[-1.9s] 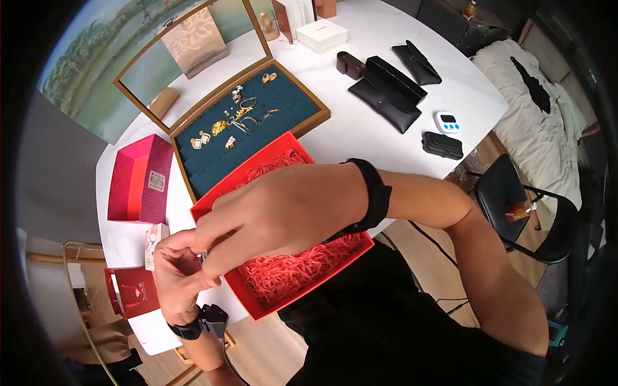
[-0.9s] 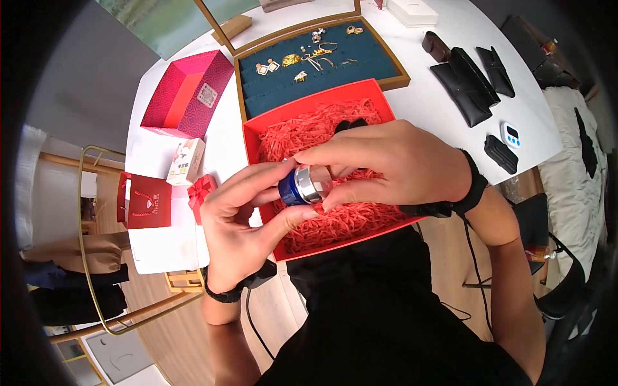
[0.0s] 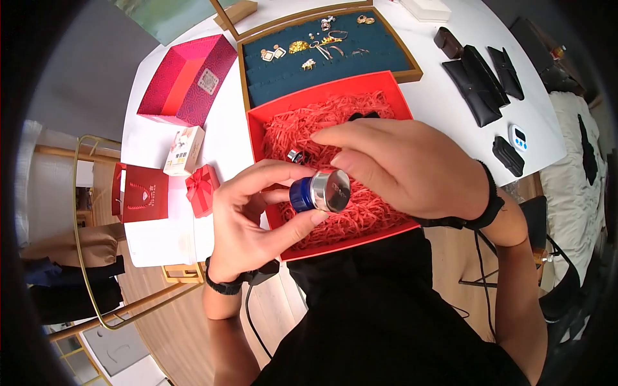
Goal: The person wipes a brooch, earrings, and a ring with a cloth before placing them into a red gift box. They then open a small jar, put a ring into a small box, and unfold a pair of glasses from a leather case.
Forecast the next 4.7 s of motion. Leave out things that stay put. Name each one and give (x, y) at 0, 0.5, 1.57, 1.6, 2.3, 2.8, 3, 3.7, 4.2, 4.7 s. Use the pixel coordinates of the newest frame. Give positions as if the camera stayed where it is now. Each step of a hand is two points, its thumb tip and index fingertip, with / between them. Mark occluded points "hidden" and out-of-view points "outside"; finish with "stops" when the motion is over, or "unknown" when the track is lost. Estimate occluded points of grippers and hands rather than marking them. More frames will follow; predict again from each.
small blue jar with silver lid: (320, 192) (311, 186) (312, 184) (316, 186) (318, 183) (305, 186) stops
gold hoop earring: (362, 19) (362, 19) (362, 19) (362, 19) (362, 19) (362, 19) (362, 19) (356, 10) (319, 42) (280, 136)
left hand: (321, 216)/(314, 172) (312, 206)/(305, 159) (310, 209)/(292, 167) (311, 211)/(295, 170) (256, 213)/(242, 188) (249, 218)/(238, 244) (248, 217)/(242, 244) (247, 217)/(242, 242) (238, 210)/(227, 235) (269, 157)/(286, 135)
right hand: (341, 164)/(337, 154) (343, 192)/(324, 169) (344, 192)/(323, 153) (340, 193)/(322, 161) (323, 200)/(335, 168) (327, 66)/(347, 60) (366, 14)/(375, 14) (362, 13)/(366, 12) (329, 33)/(324, 46) (324, 158)/(291, 139)

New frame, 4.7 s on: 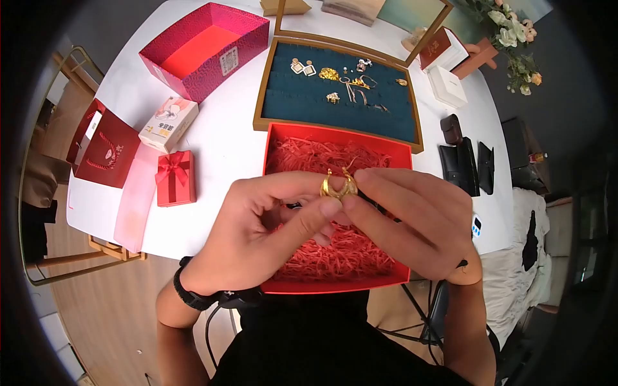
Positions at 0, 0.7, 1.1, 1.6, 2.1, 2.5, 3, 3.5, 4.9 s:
gold hoop earring: (338, 185) (349, 219) (354, 222) (354, 222) (346, 215) (347, 217) (421, 90) (387, 79) hidden
gold watch-face ring: (361, 67) (361, 67) (361, 67) (361, 67) (361, 67) (361, 67) (361, 67) (361, 67) (388, 90)
left hand: (326, 205)/(343, 186) (334, 229)/(340, 215) (332, 234)/(345, 218) (326, 233)/(340, 217) (330, 225)/(333, 216) (341, 227)/(339, 225) (328, 113)/(317, 108) (228, 81)/(199, 116) (336, 92)/(340, 78)
right hand: (370, 222)/(357, 198) (363, 225)/(361, 202) (369, 216)/(365, 207) (371, 214)/(366, 205) (358, 231)/(360, 203) (357, 233)/(362, 199) (415, 106)/(432, 87) (384, 78)/(396, 77) (401, 89)/(398, 63)

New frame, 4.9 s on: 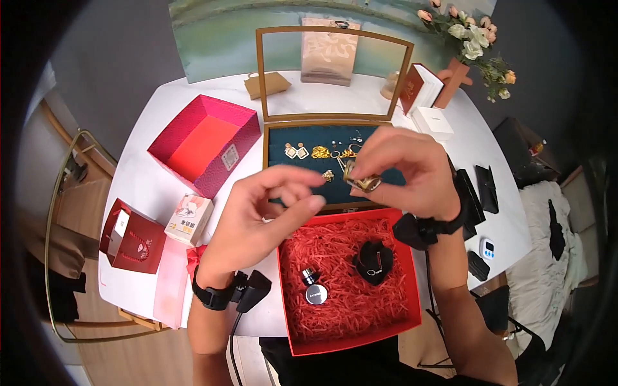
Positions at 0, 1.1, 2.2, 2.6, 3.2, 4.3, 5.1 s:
gold watch-face ring: (361, 179) (319, 181) (351, 166) (360, 162) hidden hidden hidden
large textured gold brooch: (321, 152) (321, 152) (321, 152) (321, 152) (321, 152) (321, 152) (318, 170)
left hand: (316, 203)/(317, 188) (327, 185)/(322, 163) (126, 138)/(134, 115) (103, 145)/(111, 128) (212, 135)/(207, 130) (227, 135)/(223, 130) (265, 151)/(255, 150)
right hand: (366, 187)/(355, 172) (345, 182)/(348, 164) (371, 155)/(377, 147) (358, 145)/(366, 142) (300, 149)/(302, 139) (332, 158)/(313, 150) (321, 169)/(319, 165)

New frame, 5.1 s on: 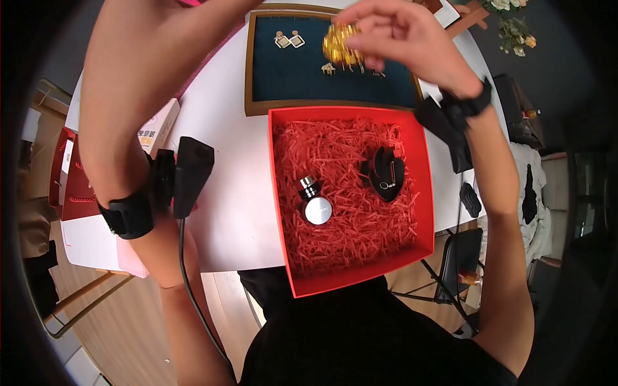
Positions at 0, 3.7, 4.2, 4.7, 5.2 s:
large textured gold brooch: (342, 44) (335, 164) stops
small ornate gold ring: (328, 69) (360, 233) (349, 239) stops
left hand: outside (359, 231)/(347, 241) (348, 238)/(341, 246) (380, 212)/(379, 216) (295, 25)/(286, 28)

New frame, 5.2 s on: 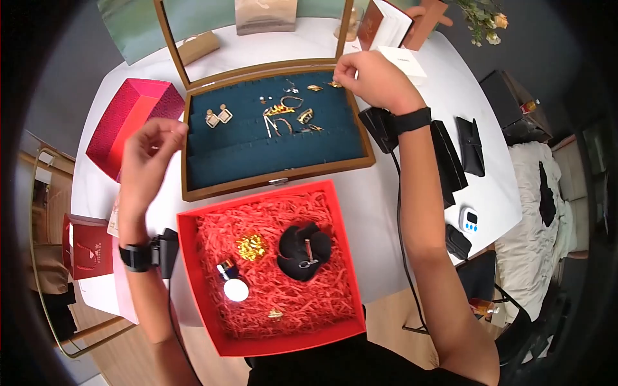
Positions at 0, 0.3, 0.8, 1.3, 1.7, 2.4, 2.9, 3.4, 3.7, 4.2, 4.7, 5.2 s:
gold hoop earring: (315, 88) (315, 88) (315, 88) (315, 88) (315, 88) (315, 88) (333, 84) (332, 85) (328, 90) (317, 103) (300, 123) (287, 141)
gold hoop earring: (334, 84) (320, 89) (285, 106) (248, 299) (242, 317) (246, 313) stops
left hand: (180, 129)/(182, 129) (179, 136)/(188, 135) (204, 190)/(193, 166) (196, 194)/(194, 189) (193, 195)/(195, 192) (211, 194)/(191, 192) stops
right hand: (337, 76)/(342, 74) (320, 90)/(324, 84) (292, 103)/(296, 98) (273, 306)/(254, 301) (267, 323)/(261, 320) (317, 99)/(320, 93) (336, 85)/(338, 81) (332, 88)/(340, 81) (330, 89)/(334, 82) (330, 85)/(331, 83) (303, 121)/(298, 111) (293, 147)/(288, 130)

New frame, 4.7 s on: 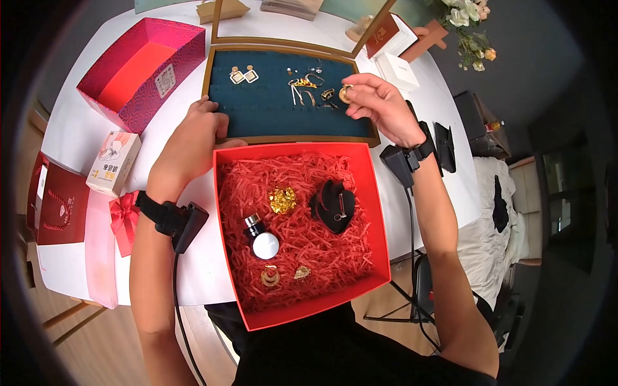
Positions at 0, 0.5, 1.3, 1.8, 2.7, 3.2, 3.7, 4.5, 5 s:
gold hoop earring: (346, 94) (340, 103) (338, 223) (334, 258) (336, 258) (342, 263) stops
small silver earring: (318, 70) (318, 70) (318, 70) (318, 70) (318, 70) (318, 70) (318, 70) (317, 62) (310, 202)
left hand: (238, 147)/(214, 140) (239, 147)/(212, 141) (232, 146)/(213, 136) (231, 148)/(211, 135) (227, 142)/(212, 134) (225, 146)/(209, 133) (234, 142)/(214, 137) (237, 143)/(213, 140) (220, 135)/(214, 136)
right hand: (352, 92)/(343, 83) (346, 109)/(341, 95) (351, 222)/(338, 210) (346, 258)/(345, 253) (352, 256)/(358, 250) (349, 257)/(362, 250) (378, 170)/(385, 167) (321, 57)/(325, 55) (313, 180)/(307, 174)

